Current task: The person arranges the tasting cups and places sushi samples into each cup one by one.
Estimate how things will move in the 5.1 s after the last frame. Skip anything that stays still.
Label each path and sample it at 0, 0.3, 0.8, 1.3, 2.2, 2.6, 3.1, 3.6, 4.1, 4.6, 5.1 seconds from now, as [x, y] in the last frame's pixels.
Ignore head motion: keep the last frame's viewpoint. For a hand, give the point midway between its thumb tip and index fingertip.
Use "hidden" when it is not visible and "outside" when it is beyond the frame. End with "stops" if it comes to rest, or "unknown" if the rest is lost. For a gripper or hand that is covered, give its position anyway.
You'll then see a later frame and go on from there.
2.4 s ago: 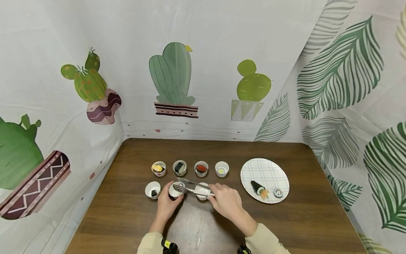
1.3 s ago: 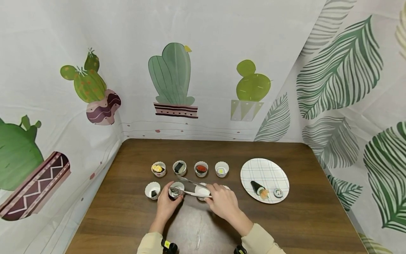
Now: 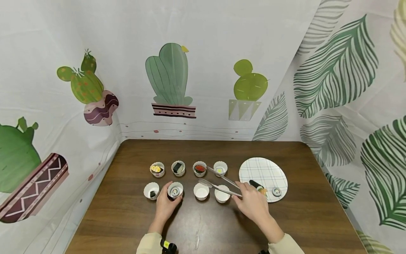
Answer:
metal tongs: [223, 183] [234, 182] [250, 183] [266, 189] [275, 199] stops
left hand: [177, 191] [177, 191] [177, 191] [177, 191] [177, 190] [177, 190] [177, 188] [184, 183] [196, 185] [204, 188] [206, 189]
right hand: [237, 190] [247, 190] [263, 194] [280, 201] [289, 211] stops

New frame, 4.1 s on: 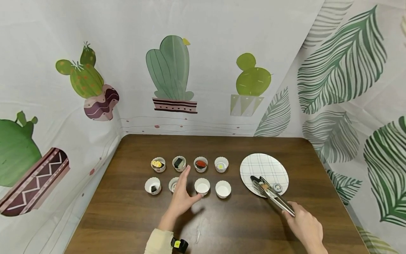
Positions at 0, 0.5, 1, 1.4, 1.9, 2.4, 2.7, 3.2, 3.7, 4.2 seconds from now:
metal tongs: [274, 196] [274, 196] [274, 196] [274, 195] [275, 196] [275, 194] [271, 191] [260, 185] [247, 184] [233, 188]
seaweed cone hand roll: [259, 183] [260, 184] [260, 184] [260, 183] [260, 183] [260, 181] [256, 177] [244, 173] [231, 174] [216, 180]
left hand: [197, 181] [205, 184] [206, 185] [205, 185] stops
right hand: [288, 209] [288, 209] [288, 210] [288, 210] [288, 209] [288, 207] [285, 203] [275, 195] [262, 194] [248, 196]

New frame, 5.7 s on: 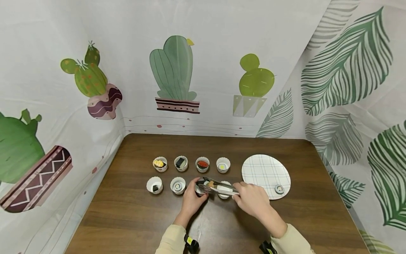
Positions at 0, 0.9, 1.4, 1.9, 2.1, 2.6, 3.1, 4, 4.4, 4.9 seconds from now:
metal tongs: [219, 188] [218, 186] [223, 183] [232, 177] [241, 177] [263, 179] [281, 186] [293, 199] stops
right hand: [237, 192] [234, 188] [237, 187] [246, 185] [252, 184] [276, 189] [295, 198] [307, 210] stops

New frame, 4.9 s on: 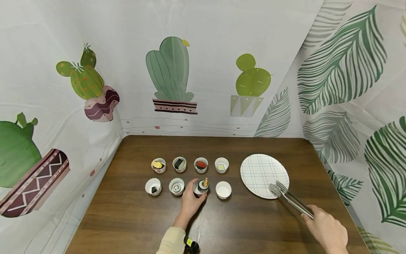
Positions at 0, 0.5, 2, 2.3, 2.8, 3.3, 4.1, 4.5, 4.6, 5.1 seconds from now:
metal tongs: [294, 200] [293, 200] [291, 197] [290, 196] [287, 196] [281, 193] [264, 190] [251, 191] [250, 191] [245, 192]
round white sushi roll: [278, 188] [277, 187] [276, 185] [275, 184] [271, 183] [265, 181] [247, 179] [234, 181] [231, 182] [226, 185]
left hand: [202, 187] [202, 187] [226, 192] [231, 194] [230, 192] [227, 189] stops
right hand: [307, 211] [305, 211] [304, 207] [303, 207] [300, 207] [295, 204] [277, 200] [266, 200] [264, 200] [259, 202]

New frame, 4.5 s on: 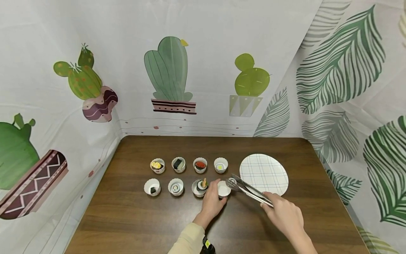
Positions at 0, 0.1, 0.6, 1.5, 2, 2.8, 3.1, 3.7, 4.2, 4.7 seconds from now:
metal tongs: [251, 191] [249, 191] [244, 192] [244, 191] [249, 188] [270, 185] [277, 188] [282, 190] [283, 191] hidden
round white sushi roll: [233, 181] [230, 182] [225, 185] [223, 189] stops
right hand: [265, 200] [263, 200] [258, 202] [257, 200] [261, 197] [284, 199] [291, 201] [296, 203] [296, 205] unknown

